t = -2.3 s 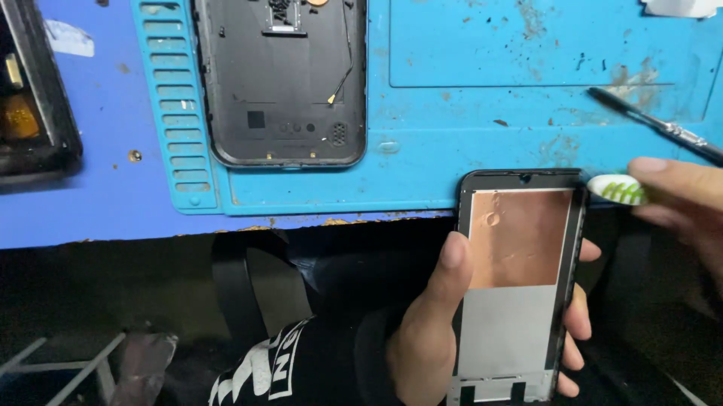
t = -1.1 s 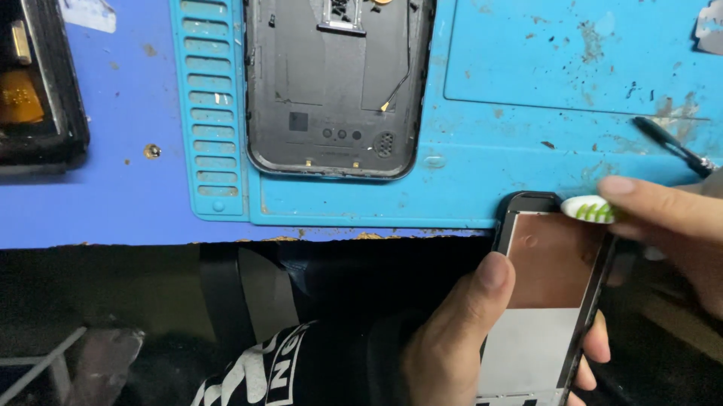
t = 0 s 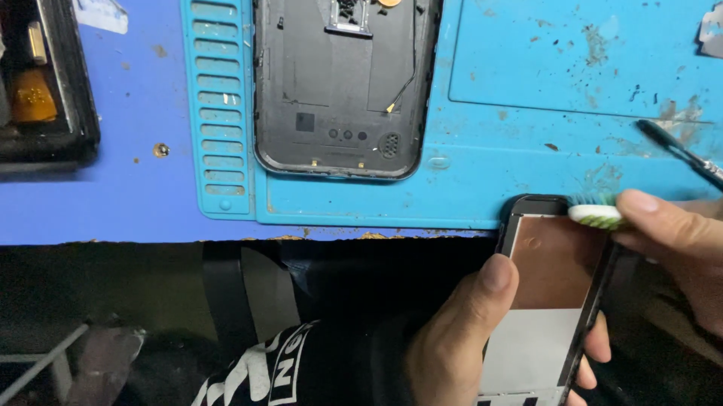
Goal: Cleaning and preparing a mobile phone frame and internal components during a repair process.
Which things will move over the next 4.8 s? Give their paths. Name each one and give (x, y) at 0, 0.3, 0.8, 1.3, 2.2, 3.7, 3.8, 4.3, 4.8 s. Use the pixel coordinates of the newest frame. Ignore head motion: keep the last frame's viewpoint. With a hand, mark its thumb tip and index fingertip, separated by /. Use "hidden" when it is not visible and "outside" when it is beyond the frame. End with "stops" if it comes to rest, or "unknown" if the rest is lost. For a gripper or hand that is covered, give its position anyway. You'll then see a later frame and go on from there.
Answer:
black phone frame with copper foil: (547, 310) (545, 309) (547, 311) (538, 313) (529, 310) (539, 313) (532, 310) (541, 315) (527, 309)
green and white toothbrush: (604, 217) (599, 213) (609, 211) (586, 206) (555, 202) (592, 202) (569, 205) (615, 202) (513, 192)
left hand: (489, 255)/(577, 298) (487, 254)/(575, 269) (487, 255)/(580, 283) (485, 252)/(582, 299) (468, 256)/(561, 317) (486, 252)/(582, 300) (477, 249)/(577, 298) (491, 251)/(586, 300) (466, 246)/(568, 329)
right hand: (629, 202)/(595, 335) (621, 199)/(600, 330) (624, 181)/(581, 236) (649, 191)/(623, 214) (583, 226)/(585, 193) (620, 199)/(596, 212) (602, 222)/(599, 196) (625, 198)/(606, 192) (570, 212)/(552, 173)

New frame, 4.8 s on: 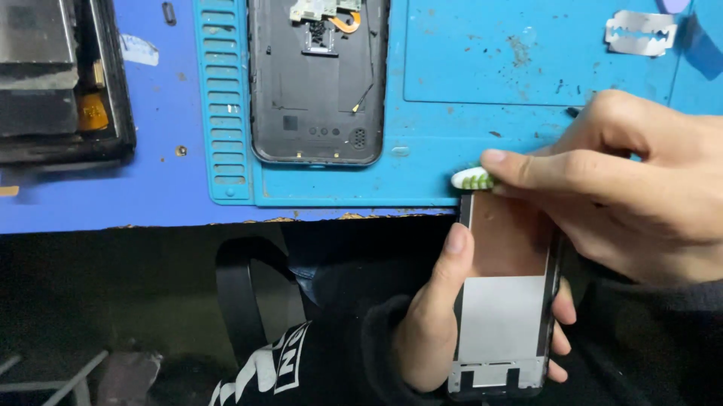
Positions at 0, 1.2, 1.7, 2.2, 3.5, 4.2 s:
black phone frame with copper foil: (505, 282) (558, 330) (540, 308) (553, 305) (632, 293) (502, 247)
green and white toothbrush: (481, 179) (622, 184) (628, 117) (627, 113) hidden hidden
left hand: (447, 231)/(544, 298) (531, 247)/(611, 282) (485, 229)/(594, 289) (456, 218)/(576, 325) (576, 387)/(576, 319) (595, 285)/(594, 333)
right hand: (532, 193)/(508, 160) (690, 234)/(623, 218) (578, 262)/(612, 127) (560, 277)/(592, 146) unknown

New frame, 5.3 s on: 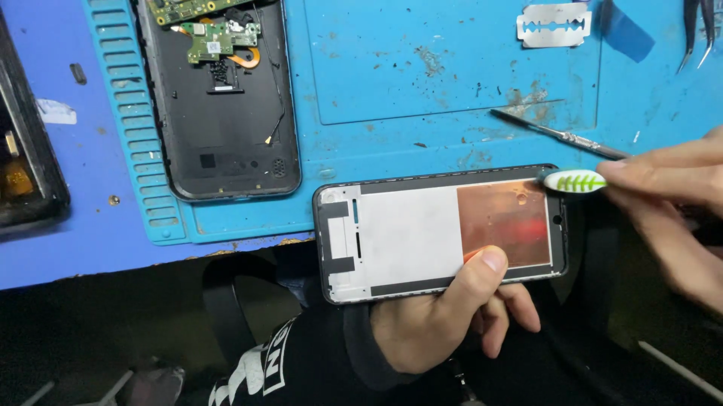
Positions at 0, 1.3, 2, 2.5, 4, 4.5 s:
black phone frame with copper foil: (443, 233) (464, 225) (466, 226) (454, 222) (461, 212) (461, 214)
green and white toothbrush: (585, 182) (569, 167) (628, 107) (438, 164) (519, 143) (575, 128)
left hand: (495, 249)/(526, 274) (514, 248)/(534, 329) (513, 246)/(534, 322) (506, 244)/(531, 310) (501, 243)/(527, 318) (503, 243)/(526, 320)
right hand: (617, 196)/(614, 170) (590, 180)/(578, 162) (474, 151)/(454, 129) (506, 158)/(480, 133) (546, 145)/(525, 128) (526, 113)/(524, 103)

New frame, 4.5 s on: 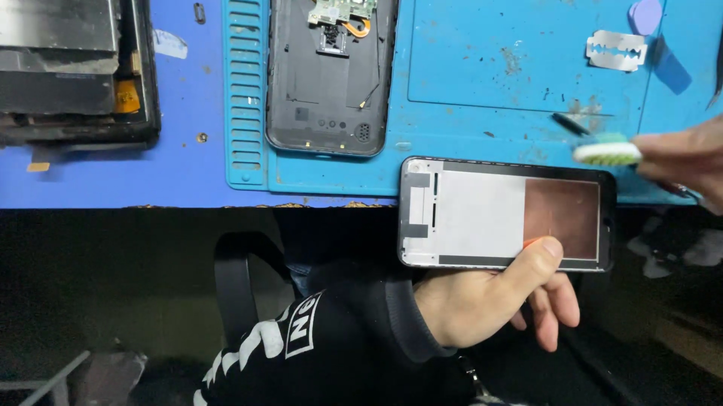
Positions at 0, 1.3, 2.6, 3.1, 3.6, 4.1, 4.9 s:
black phone frame with copper foil: (507, 215) (491, 225) (503, 222) (504, 219) (502, 214) (482, 215) (502, 209)
green and white toothbrush: (618, 153) (430, 170) (606, 170) (535, 167) (521, 165) (421, 160) (584, 161)
left hand: (549, 243)/(557, 320) (551, 240)/(566, 288) (558, 242)/(566, 309) (558, 241)/(567, 311) (550, 244)/(555, 314) (545, 246)/(560, 296) (547, 241)/(554, 315)
right hand: (574, 136)/(575, 127) (486, 173)/(477, 152) (625, 186)/(628, 169) (574, 178)/(573, 160) (532, 177)/(527, 159) (470, 166)/(464, 153) (586, 177)/(581, 164)

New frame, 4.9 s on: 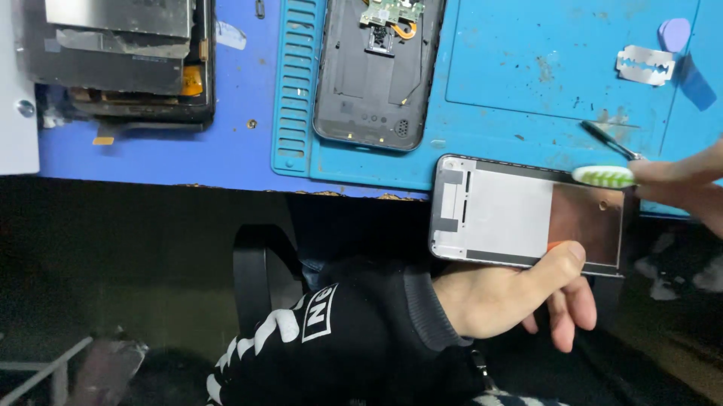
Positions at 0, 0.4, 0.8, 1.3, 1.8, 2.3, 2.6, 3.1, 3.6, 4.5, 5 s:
black phone frame with copper foil: (532, 217) (502, 221) (528, 213) (522, 195) (512, 195) (537, 222) (550, 250) (550, 274) (537, 279) (533, 286) (517, 266)
green and white toothbrush: (615, 177) (445, 164) (515, 161) (498, 219) (473, 218) (561, 151) (610, 273) (585, 324) (693, 256) (586, 170) (501, 171)
left hand: (578, 250)/(578, 323) (569, 250)/(579, 305) (572, 253)/(576, 315) (575, 248)/(578, 308) (581, 250)/(577, 317) (582, 262)/(586, 327) (578, 299)/(525, 345) (570, 263)/(575, 266) (453, 186)/(576, 297) (466, 213)/(564, 314) (459, 198)/(559, 186)
right hand: (615, 192)/(611, 179) (518, 177)/(491, 166) (534, 174)/(529, 164) (529, 227)/(507, 207) (531, 184)/(536, 164) (601, 146)/(596, 127) (632, 263)/(620, 256) (609, 333)/(601, 317) (692, 259)/(702, 265) (596, 190)/(588, 170) (567, 182)/(563, 167)

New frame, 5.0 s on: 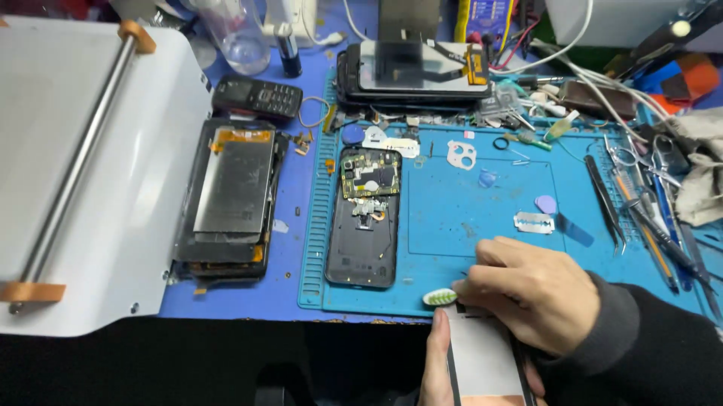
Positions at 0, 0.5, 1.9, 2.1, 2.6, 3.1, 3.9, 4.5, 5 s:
black phone frame with copper foil: (486, 378) (485, 359) (496, 386) (494, 387) (492, 384) (494, 385) (492, 380) stops
green and white toothbrush: (446, 297) (524, 277) (540, 306) (462, 297) (588, 305) (466, 301) (597, 320) (570, 295) (662, 185)
thin metal spudger: (525, 271) (525, 271) (525, 271) (525, 271) (525, 271) (525, 271) (525, 271) (563, 282) (658, 236)
left hand: (431, 322)/(499, 308) (436, 293)/(515, 296) (445, 323)/outside (443, 322)/(524, 405) (443, 318)/(519, 403) (440, 314)/(523, 402) (439, 307)/(520, 397) (436, 300)/(524, 388) (436, 300)/(534, 380)
right hand: (489, 301)/(483, 291) (536, 286)/(531, 277) (559, 323)/(554, 304) (499, 307)/(489, 289) (598, 318)/(591, 314) (508, 307)/(504, 298) (625, 337)/(618, 320) (591, 315)/(590, 298) (670, 204)/(677, 196)

